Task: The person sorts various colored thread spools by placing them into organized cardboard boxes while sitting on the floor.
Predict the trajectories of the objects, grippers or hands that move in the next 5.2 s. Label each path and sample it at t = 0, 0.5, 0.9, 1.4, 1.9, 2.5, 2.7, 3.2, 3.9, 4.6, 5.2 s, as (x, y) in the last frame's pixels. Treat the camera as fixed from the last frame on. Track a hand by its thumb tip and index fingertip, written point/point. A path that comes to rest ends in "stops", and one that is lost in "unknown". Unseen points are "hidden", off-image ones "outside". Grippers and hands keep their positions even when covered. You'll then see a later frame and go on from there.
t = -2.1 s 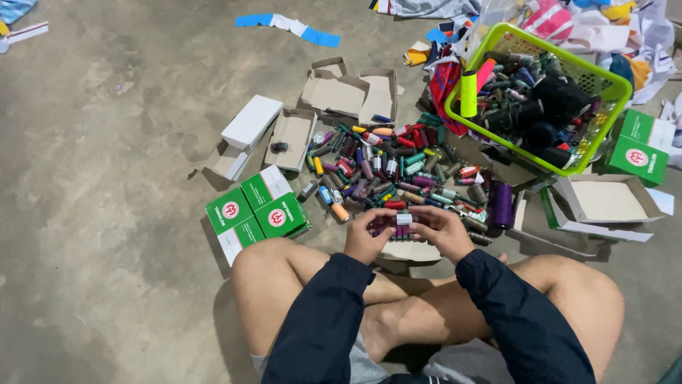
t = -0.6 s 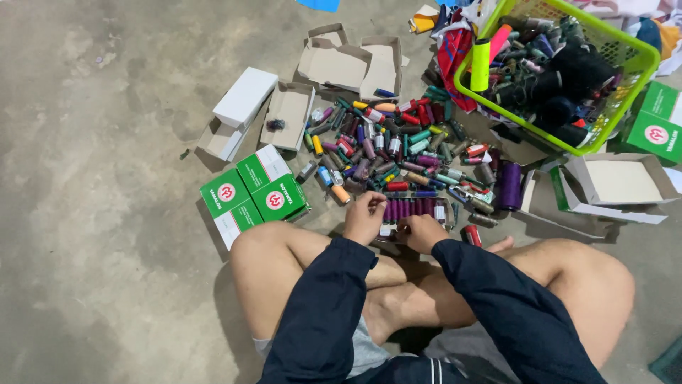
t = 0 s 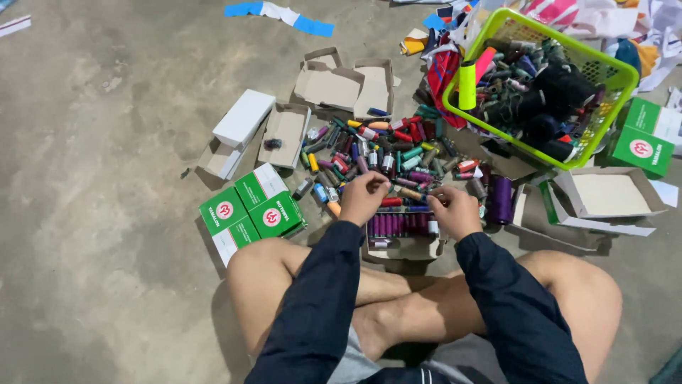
dark thread spool with white label: (387, 163) (387, 160) (402, 210) (396, 244) (399, 242) (399, 247) (399, 249) (399, 249) (399, 249) hidden hidden
maroon thread spool with white label: (373, 159) (373, 159) (373, 159) (373, 159) (373, 159) (373, 159) (373, 159) (369, 157) (380, 157) (411, 223) (403, 246)
left hand: (387, 187)/(388, 182) (389, 166)/(381, 158) (403, 216)/(404, 201) (384, 247)/(383, 238) (375, 247)/(379, 241) (379, 251)/(378, 241) (384, 249)/(379, 236) (370, 164)/(364, 151) (382, 167)/(381, 152) (416, 233)/(420, 209) (399, 252)/(396, 243)
right hand: (429, 199)/(429, 196) (444, 185)/(441, 181) (415, 213)/(414, 196) (415, 247)/(413, 242) (416, 245)/(416, 241) (409, 243)/(417, 241) (412, 233)/(418, 233) (419, 201)/(421, 200) (428, 191)/(430, 186) (421, 222)/(421, 213) (428, 245)/(426, 241)

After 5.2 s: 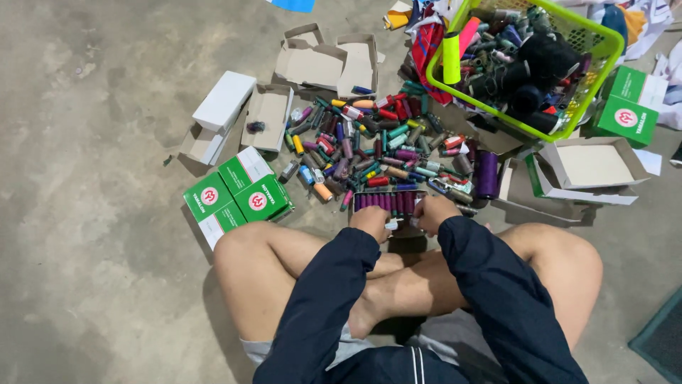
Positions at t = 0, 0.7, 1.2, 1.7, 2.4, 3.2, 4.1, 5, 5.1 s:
empty white cardboard box tray: (584, 191) (584, 191) (584, 191) (584, 191) (584, 191) (584, 191) (584, 191) (560, 189) (557, 188)
left hand: (389, 232)/(386, 223) (375, 234)/(375, 222) (381, 240)/(378, 197) (378, 232)/(378, 192) (382, 232)/(375, 197) (401, 281)/(403, 269) (517, 210)/(523, 207) (535, 201)/(536, 190) (538, 202)/(535, 193)
right hand: (418, 223)/(416, 220) (417, 224)/(418, 224) (402, 228)/(403, 192) (412, 229)/(408, 192) (408, 232)/(406, 194) (409, 299)/(414, 270) (584, 207)/(590, 195) (540, 201)/(550, 189) (540, 204)/(547, 194)

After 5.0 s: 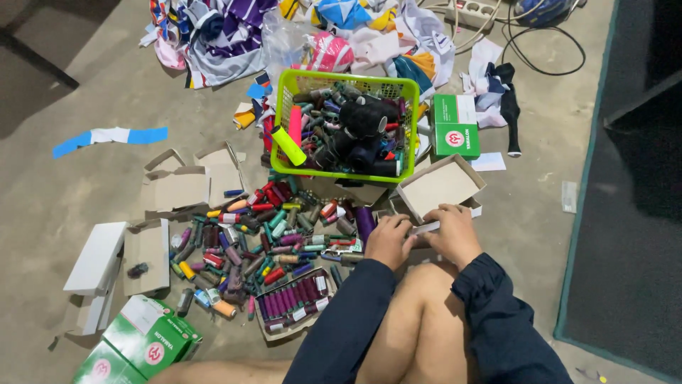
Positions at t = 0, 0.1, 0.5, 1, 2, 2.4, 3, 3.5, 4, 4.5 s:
green Yamalon box lid: hidden hidden hidden hidden (404, 236) (394, 238) (306, 281) (273, 307) (309, 310) (304, 306)
empty white cardboard box tray: (432, 217) (427, 218) (397, 233) (358, 247) (399, 200) (404, 199) (396, 217) stops
left hand: (414, 238)/(410, 228) (412, 240)/(407, 233) (383, 257)/(382, 249) (332, 279)/(333, 268) (386, 255)/(386, 245) (378, 251)/(378, 245) (274, 316)/(274, 309) (220, 323)/(229, 314) (276, 322)/(268, 300) (272, 326)/(262, 305)
right hand: (421, 233)/(425, 218) (422, 235)/(424, 224) (408, 246)/(416, 239) (411, 239)/(415, 232) (424, 244)/(418, 213) (425, 248)/(421, 213) (407, 236)/(406, 212) (299, 312)/(298, 274) (326, 320)/(340, 300) (325, 311)/(340, 283)

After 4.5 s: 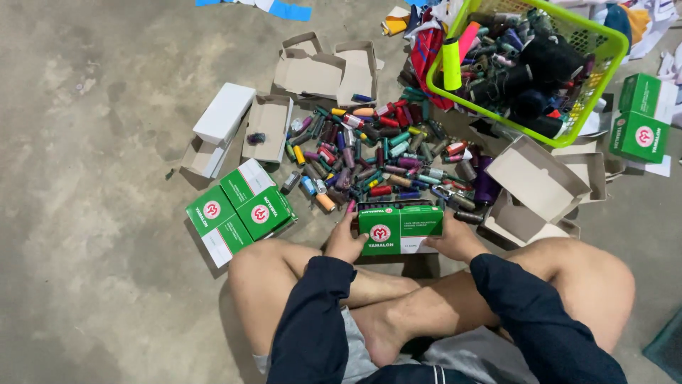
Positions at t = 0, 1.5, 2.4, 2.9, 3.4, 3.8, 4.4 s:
right hand: (422, 241)/(440, 223) (422, 246)/(434, 231) (431, 238)/(439, 227) (430, 232)/(439, 218) (427, 231)/(437, 213) (423, 225)/(437, 207) (422, 224)/(431, 198)

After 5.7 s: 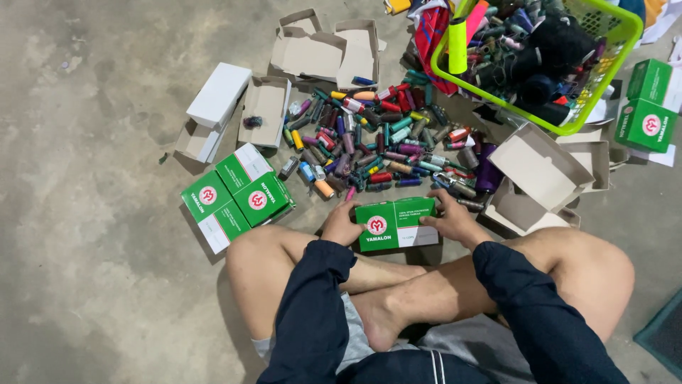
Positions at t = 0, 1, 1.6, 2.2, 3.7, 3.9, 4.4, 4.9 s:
cardboard box tray of purple spools: (396, 227) (396, 231) (397, 232) (398, 232) (397, 231) (396, 229) (392, 218) (389, 203)
green Yamalon box lid: (396, 224) (396, 228) (397, 229) (398, 229) (397, 228) (396, 226) (391, 214) (388, 200)
left hand: (366, 226)/(362, 205) (360, 222)/(358, 211) (362, 224)/(360, 211) (361, 223)/(359, 210) (363, 222)/(366, 209) (363, 218)/(370, 204) (359, 195)/(357, 187) (356, 187)/(357, 189)
right hand: (421, 222)/(427, 198) (424, 226)/(426, 204) (426, 225)/(429, 203) (427, 226)/(430, 204) (426, 224)/(430, 204) (424, 221)/(429, 200) (419, 203)/(422, 193) (409, 212)/(413, 188)

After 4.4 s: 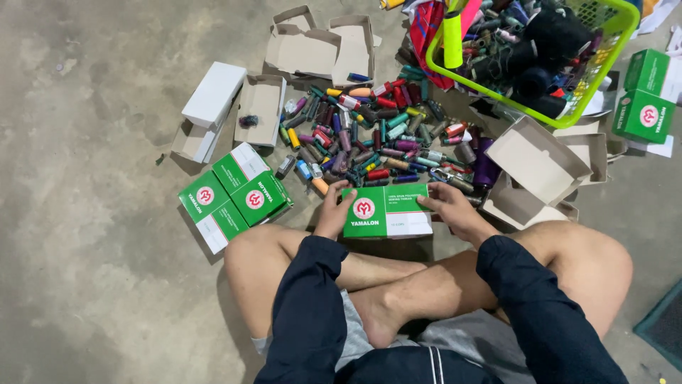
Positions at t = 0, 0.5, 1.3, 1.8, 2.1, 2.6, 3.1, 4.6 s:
cardboard box tray of purple spools: (387, 215) (383, 201) (346, 195) (202, 203) (153, 242) (182, 246) (159, 244) (201, 256)
green Yamalon box lid: (387, 211) (383, 198) (345, 192) (200, 200) (152, 241) (180, 245) (157, 242) (200, 253)
left hand: (354, 193)/(353, 185) (352, 185)/(353, 187) (317, 198)/(320, 201) (211, 234)/(200, 230) (172, 271)/(167, 269) (206, 262)/(177, 268) (203, 248)/(176, 244) (461, 189)/(453, 167)
right hand: (414, 200)/(418, 190) (403, 209)/(408, 185) (402, 184)/(396, 174) (259, 219)/(259, 197) (244, 230)/(245, 222) (261, 201)/(259, 178) (266, 205)/(266, 177) (539, 187)/(513, 178)

